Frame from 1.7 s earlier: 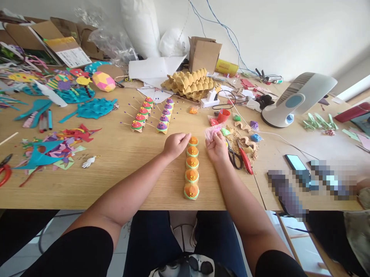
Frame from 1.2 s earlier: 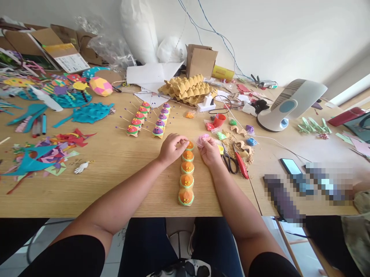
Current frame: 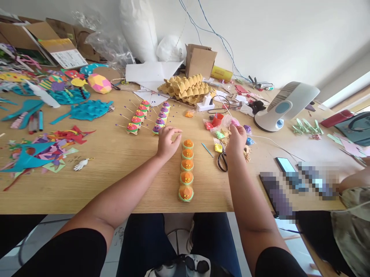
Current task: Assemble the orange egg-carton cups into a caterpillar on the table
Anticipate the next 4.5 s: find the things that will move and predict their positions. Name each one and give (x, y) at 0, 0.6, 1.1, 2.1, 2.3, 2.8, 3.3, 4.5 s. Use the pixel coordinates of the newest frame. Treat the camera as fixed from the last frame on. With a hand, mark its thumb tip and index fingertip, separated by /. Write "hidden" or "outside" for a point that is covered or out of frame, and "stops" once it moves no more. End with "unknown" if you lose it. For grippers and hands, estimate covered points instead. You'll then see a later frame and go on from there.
small bag of pink clay: (231, 122) (220, 129) (212, 134) stops
small bag of red clay: (209, 126) (206, 122) (216, 106) (197, 141) stops
left hand: (179, 135)/(181, 132) (179, 134)/(181, 132) (179, 135)/(181, 132) (188, 140)/(189, 135) (189, 141)/(189, 138) (188, 141)/(187, 139) (189, 142)/(189, 141) (185, 138)/(188, 141)
right hand: (230, 124)/(231, 127) (201, 126)/(206, 125) (218, 108)/(218, 113) (196, 143)/(194, 139) (196, 144)/(192, 140) (194, 145)/(191, 140) (195, 145)/(192, 139) (198, 145)/(192, 134)

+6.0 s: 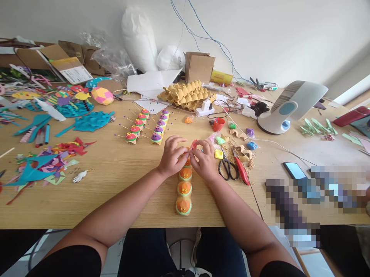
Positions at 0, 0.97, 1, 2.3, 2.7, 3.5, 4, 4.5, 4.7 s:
small bag of red clay: (194, 146) (193, 149) (192, 149) (198, 150) (210, 166) (199, 198) (200, 203) (196, 200) (197, 201)
left hand: (187, 153)/(189, 153) (183, 150)/(184, 152) (183, 150)/(183, 152) (178, 145)/(179, 141) (155, 190)/(157, 183) (182, 196)/(185, 193) (181, 199)/(182, 198) (188, 200)/(189, 196) (189, 201)/(191, 197)
right hand: (191, 153)/(190, 154) (189, 157)/(190, 150) (188, 157)/(191, 146) (196, 151)/(197, 144) (215, 169)/(203, 164) (201, 196)/(197, 197) (197, 202)/(193, 199) (195, 204)/(191, 193) (195, 205)/(192, 197)

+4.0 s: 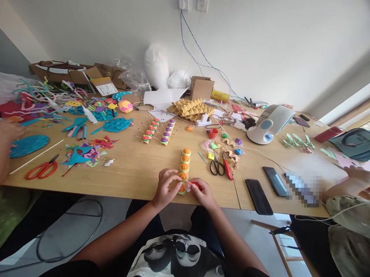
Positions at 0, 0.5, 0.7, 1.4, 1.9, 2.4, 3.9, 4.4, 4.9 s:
small bag of red clay: (193, 186) (190, 183) (191, 184) (189, 186) (189, 187) (197, 179) (192, 184) stops
left hand: (180, 182)/(181, 181) (185, 183)/(185, 181) (185, 185)/(187, 181) (183, 184)/(185, 184) (181, 183)/(182, 183) (176, 181)/(179, 178) (184, 188)/(188, 181) stops
right hand: (191, 185)/(188, 184) (189, 186)/(187, 179) (189, 187)/(188, 182) (187, 191)/(185, 182) (187, 190)/(186, 182) (196, 180)/(195, 175) (189, 188)/(188, 181) (189, 189)/(188, 180) (190, 189)/(191, 182)

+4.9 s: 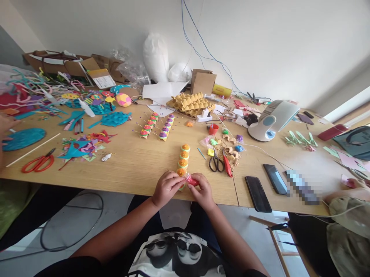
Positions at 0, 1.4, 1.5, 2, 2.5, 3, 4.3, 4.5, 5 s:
small bag of red clay: (191, 181) (200, 180) (199, 179) (199, 179) (203, 178) stops
left hand: (182, 181)/(186, 179) (191, 177)/(193, 175) (194, 179)/(194, 177) (193, 178)/(193, 181) (175, 172)/(179, 170) (181, 177)/(181, 172) (183, 181)/(186, 177) stops
right hand: (189, 185)/(189, 178) (202, 175)/(198, 177) (201, 175)/(197, 177) (195, 179)/(194, 178) (203, 171)/(200, 173) (183, 185)/(182, 173) (185, 179)/(184, 182) (184, 180)/(184, 185) (184, 181)/(181, 180)

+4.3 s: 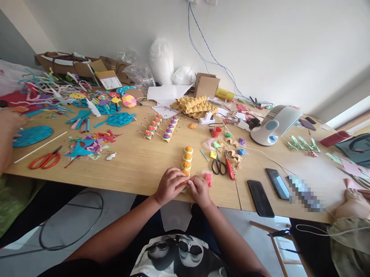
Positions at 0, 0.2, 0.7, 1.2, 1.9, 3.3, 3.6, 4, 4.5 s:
left hand: (186, 183)/(189, 178) (185, 183)/(189, 181) (184, 181)/(189, 179) (184, 182)/(189, 180) (184, 182)/(189, 181) (177, 170)/(178, 170) (178, 172)/(177, 172) (177, 170)/(178, 168) (177, 170)/(178, 168)
right hand: (188, 180)/(186, 184) (187, 182)/(187, 187) (187, 183)/(184, 182) (186, 183)/(184, 182) (187, 182)/(184, 184) (191, 178)/(188, 181) (189, 183)/(186, 186) (183, 187)/(179, 187) (188, 180)/(186, 180)

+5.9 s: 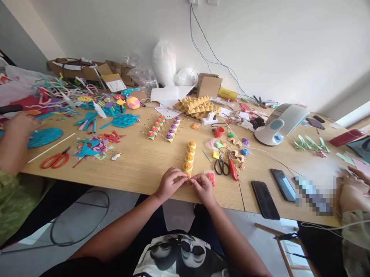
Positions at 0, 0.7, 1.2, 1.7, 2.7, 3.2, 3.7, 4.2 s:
right hand: (191, 179)/(192, 181) (194, 177)/(190, 173) (192, 178)/(189, 177) (193, 177)/(190, 176) (197, 178)/(197, 188) (196, 177)/(192, 184) (192, 179)/(190, 187) (191, 180)/(189, 182)

